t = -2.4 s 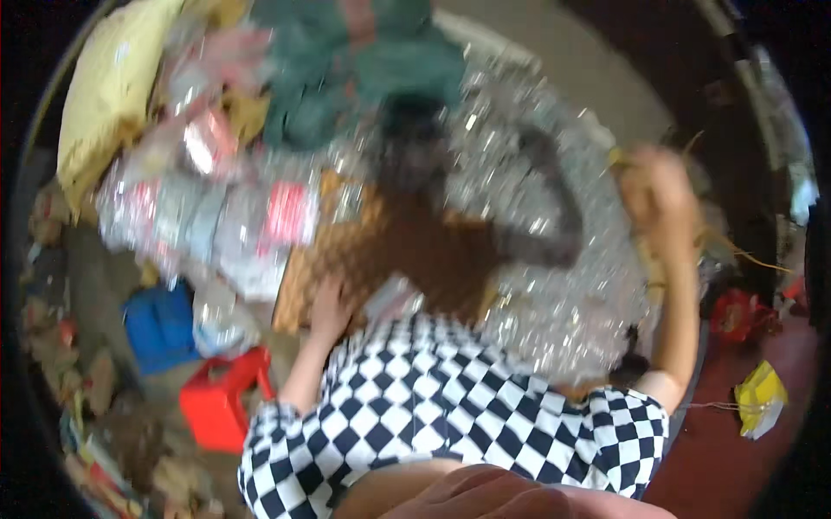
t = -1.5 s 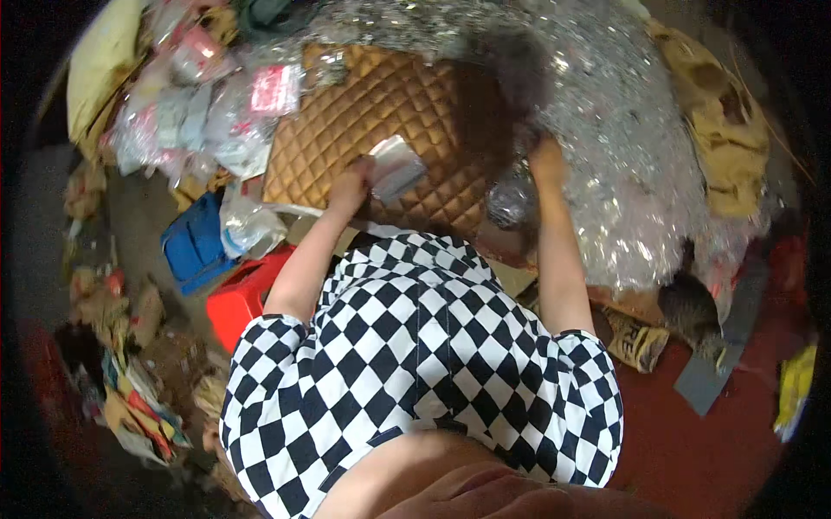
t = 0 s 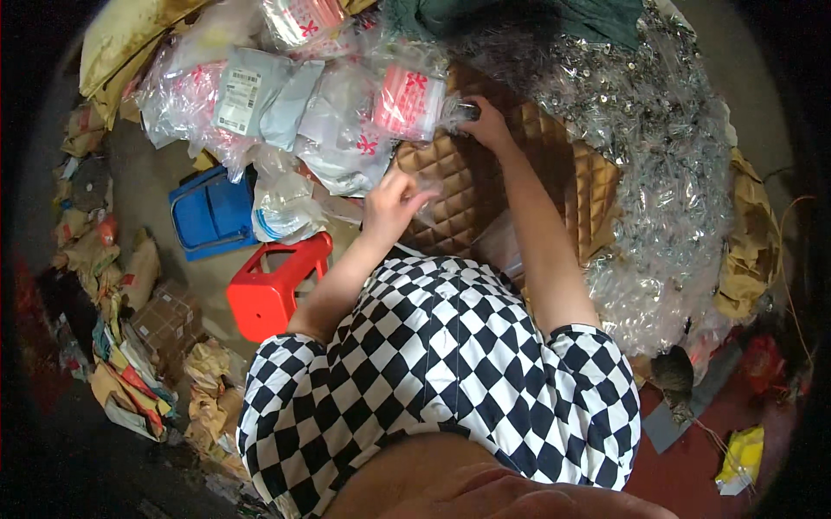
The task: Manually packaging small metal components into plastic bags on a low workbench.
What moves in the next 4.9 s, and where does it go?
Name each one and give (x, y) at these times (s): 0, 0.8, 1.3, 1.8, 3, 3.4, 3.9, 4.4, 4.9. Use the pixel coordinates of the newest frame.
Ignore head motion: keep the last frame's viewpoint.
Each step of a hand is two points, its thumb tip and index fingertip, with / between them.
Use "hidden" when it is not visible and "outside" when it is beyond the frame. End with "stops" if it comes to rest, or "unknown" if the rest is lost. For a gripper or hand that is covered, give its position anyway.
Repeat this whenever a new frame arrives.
stack of empty clear zip bags: (500, 244) (500, 244) (500, 244) (500, 244) (500, 244) (500, 244) (500, 244) (450, 287) (469, 316)
heap of filled clear bags: (649, 301) (649, 301) (649, 301) (649, 301) (589, 316) (597, 322) (599, 315) (665, 373) (665, 373)
clear zip bag: (426, 199) (510, 188) (482, 247) (474, 281) hidden hidden hidden hidden hidden
small packets of metal parts: (456, 114) (542, 203) hidden hidden hidden hidden hidden hidden hidden
left hand: (427, 198)/(414, 194) (458, 212)/(478, 208) (452, 266)/(477, 270) (449, 296)/(472, 303) (476, 275)/(510, 247) (493, 290)/(522, 267) (498, 317)/(527, 290) (370, 276)/(373, 240) (373, 275)/(385, 263)
right hand: (460, 123)/(468, 97) (551, 206)/(546, 180) (496, 267)/(500, 246) (456, 322)/(463, 301) (514, 307)/(556, 342) (522, 319)/(571, 342) (551, 342)/(587, 339) (573, 270)/(578, 267) (565, 259)/(574, 248)

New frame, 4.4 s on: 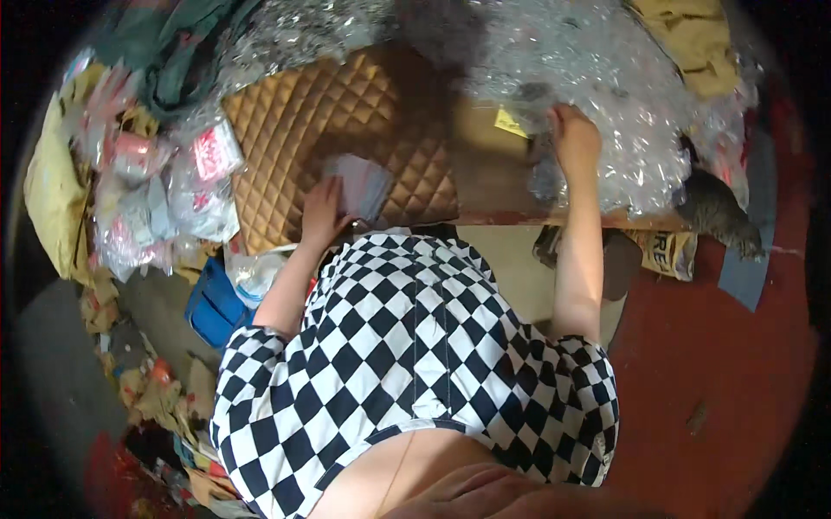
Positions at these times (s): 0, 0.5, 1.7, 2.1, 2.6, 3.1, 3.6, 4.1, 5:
stack of empty clear zip bags: (360, 186) (345, 207) (345, 207) (345, 207) (345, 207) (345, 207) (423, 196) (476, 192) (442, 232)
clear zip bag: hidden hidden (360, 159) (407, 177) (390, 141) (461, 122) (488, 160) (578, 155) hidden
small packets of metal parts: hidden hidden (461, 47) (350, 20) (406, 52) (506, 110) hidden hidden hidden
left hand: (350, 212)/(333, 179) (354, 209)/(361, 192) (351, 193)/(344, 174) (383, 176)/(388, 163) (374, 151)/(379, 138) (442, 166)/(460, 158) (476, 192)/(495, 189) (432, 187)/(440, 156) (422, 174)/(423, 160)
right hand: (548, 111)/(554, 107) (537, 104)/(542, 89) (460, 40)/(457, 27) (307, 21)/outside (420, 35)/(417, 23) (496, 117)/(493, 96) (507, 185)/(501, 166) (612, 169)/(608, 167) (539, 68)/(534, 58)

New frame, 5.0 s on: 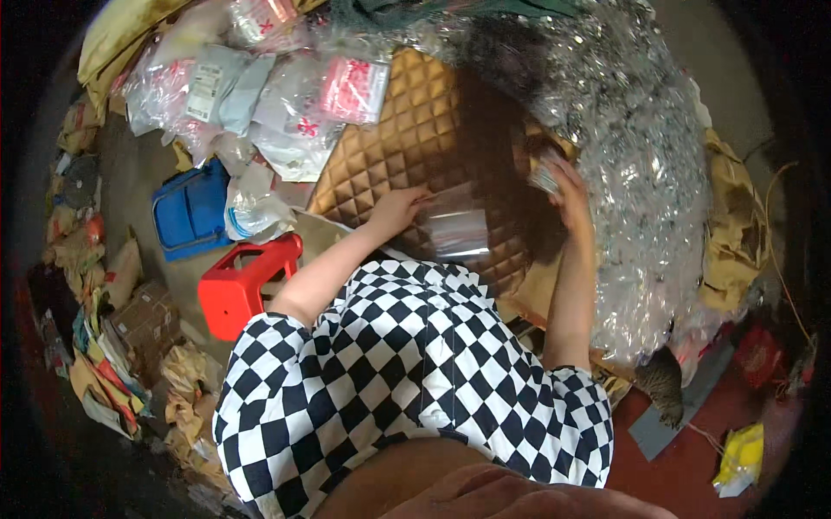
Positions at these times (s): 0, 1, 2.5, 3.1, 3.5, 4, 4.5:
clear zip bag: (448, 201) (460, 220) (499, 253) (495, 268) (500, 265) (540, 260) hidden
clear zip bag: hidden hidden (459, 200) (459, 200) (459, 200) (459, 200) (438, 181)
small packets of metal parts: (547, 173) (566, 131) (514, 258) hidden hidden hidden hidden
left hand: (422, 205)/(429, 194) (444, 214)/(440, 210) (468, 274)/(480, 273) (473, 285)/(485, 287) (481, 284)/(495, 288) (430, 164)/(433, 144) (403, 182)/(401, 172)
right hand: (554, 170)/(551, 161) (579, 129)/(585, 115) (514, 241)/(512, 228) (499, 280)/(504, 267) (499, 282)/(503, 262) (565, 286)/(564, 280) (565, 214)/(569, 204)

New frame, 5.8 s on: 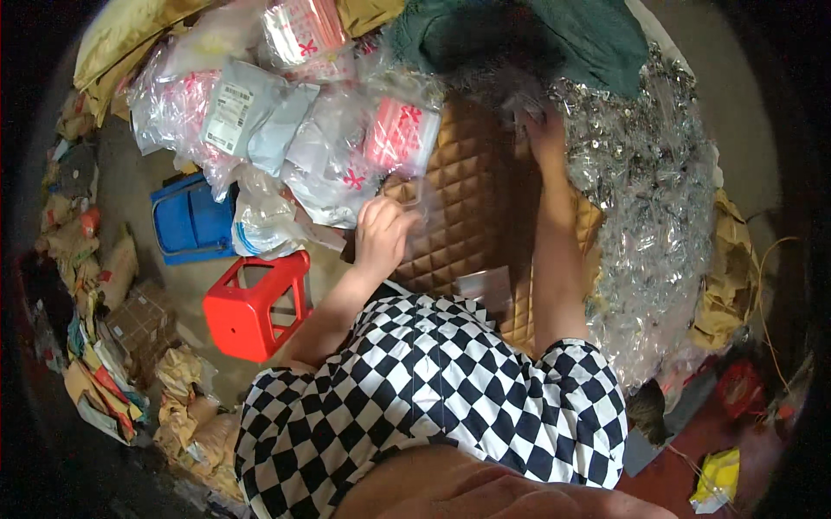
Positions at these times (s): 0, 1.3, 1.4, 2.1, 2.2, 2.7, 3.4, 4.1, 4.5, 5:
clear zip bag: (415, 205) (432, 256) (433, 255) (493, 295) (500, 290) (524, 307) (558, 282) hidden hidden hidden
clear zip bag: hidden hidden hidden hidden hidden hidden (427, 225) (455, 243) (459, 267) (468, 213)
small packets of metal parts: (523, 106) (509, 193) (510, 191) hidden hidden hidden hidden hidden hidden hidden
strip of clear hardware packets: hidden (472, 181) (472, 178) (497, 207) (497, 207) (497, 207) (497, 207) (489, 206) (519, 213) (537, 241)
left hand: (406, 223)/(415, 217) (407, 245)/(416, 237) (407, 244)/(417, 235) (452, 286)/(475, 294) (465, 294)/(482, 299) (472, 287)/(490, 298) (390, 234)/(403, 221) (439, 229)/(444, 225) (456, 249)/(440, 242) (440, 228)/(443, 225)
right hand: (531, 106)/(538, 95) (500, 195)/(509, 179) (501, 194)/(510, 180) (493, 282)/(494, 264) (490, 290)/(493, 265) (502, 309)/(506, 293) (570, 274)/(578, 263) (479, 188)/(485, 166) (494, 193)/(505, 172) (563, 165)/(570, 158)

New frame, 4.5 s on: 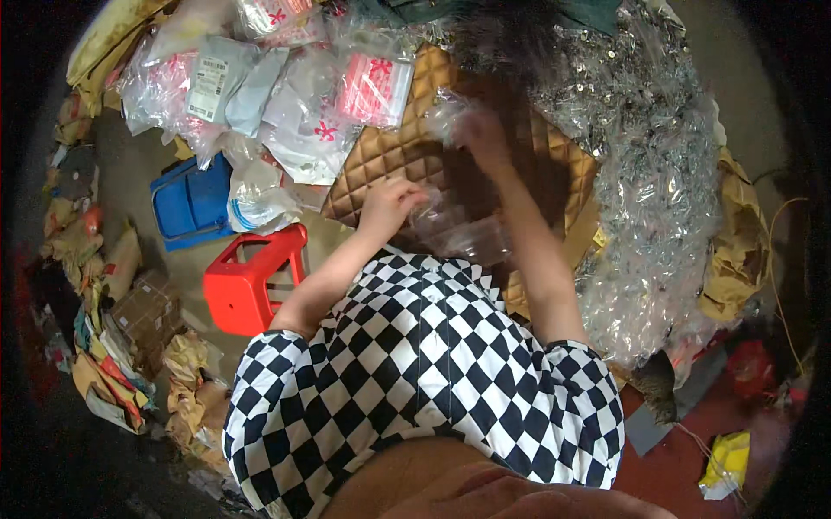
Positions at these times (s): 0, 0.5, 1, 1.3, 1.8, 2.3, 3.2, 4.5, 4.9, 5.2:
stack of empty clear zip bags: (478, 241) (478, 241) (478, 241) (478, 241) (459, 219) (446, 205) (483, 230) stops
clear zip bag: (435, 214) (426, 156) (453, 153) (473, 181) (485, 196) (503, 191) hidden hidden hidden hidden
clear zip bag: hidden hidden hidden hidden hidden hidden (420, 171) (423, 177) (467, 157) (480, 189)
small packets of metal parts: hidden (511, 85) (511, 138) hidden hidden hidden hidden hidden hidden hidden
small packets of metal parts: hidden hidden hidden hidden hidden hidden (546, 139) (539, 54) (497, 145) hidden
left hand: (427, 197)/(408, 194) (403, 179)/(405, 175) (432, 171)/(443, 162) (447, 202)/(468, 200) (465, 216)/(478, 215) (383, 189)/(403, 162) (393, 172)/(393, 167) (401, 181)/(406, 171) (439, 185)/(451, 181) (450, 209)/(471, 207)
right hand: (453, 133)/(459, 110) (517, 89)/(522, 82) (528, 147)/(522, 127) (491, 191)/(487, 167) (496, 219)/(503, 187) (523, 215)/(522, 211) (548, 129)/(538, 118) (550, 63)/(560, 51) (501, 153)/(502, 136) (492, 192)/(489, 171)

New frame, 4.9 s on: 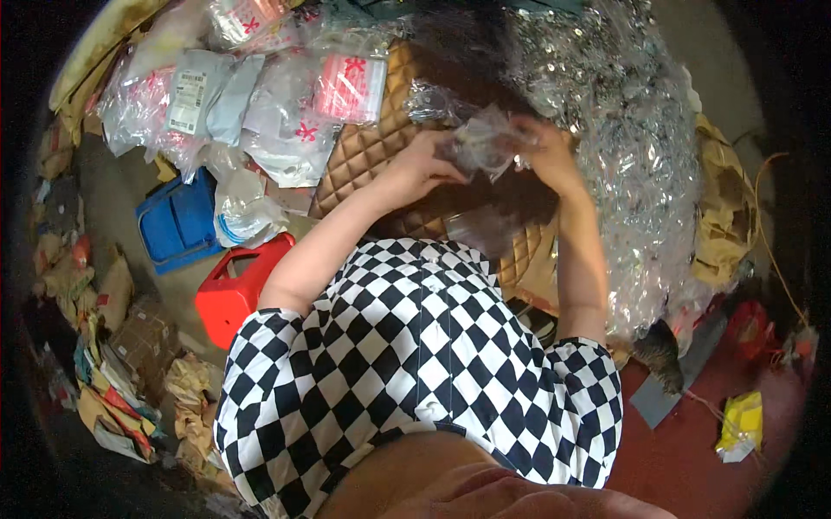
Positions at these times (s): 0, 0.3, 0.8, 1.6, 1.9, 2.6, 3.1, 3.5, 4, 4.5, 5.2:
stack of empty clear zip bags: (480, 230) (480, 230) (480, 230) (480, 230) (480, 230) (427, 134) (441, 165) (466, 181) stops
clear zip bag: (470, 149) (485, 181) (463, 194) (526, 171) (535, 201) hidden hidden hidden hidden hidden hidden
clear zip bag: hidden hidden hidden hidden hidden hidden hidden (418, 185) (404, 166) (451, 139) (456, 198)
small packets of metal parts: hidden hidden hidden hidden hidden hidden hidden (491, 92) (549, 97) (497, 162) hidden
left hand: (442, 178)/(455, 173) (454, 201)/(475, 198) (449, 210)/(463, 212) (430, 168)/(442, 135) (394, 180)/(396, 155) (390, 175)/(387, 158) (395, 186)/(393, 172) (392, 171)/(395, 168) (399, 177)/(387, 169) (393, 150)/(424, 132) (440, 209)/(457, 212)
right hand: (504, 143)/(504, 127) (496, 184)/(492, 162) (476, 217)/(464, 204) (540, 196)/(543, 191) (557, 218)/(566, 216) (603, 137)/(598, 130) (451, 101)/(463, 76) (489, 95)/(499, 81) (563, 99)/(562, 94) (509, 169)/(509, 152) (465, 206)/(463, 189)

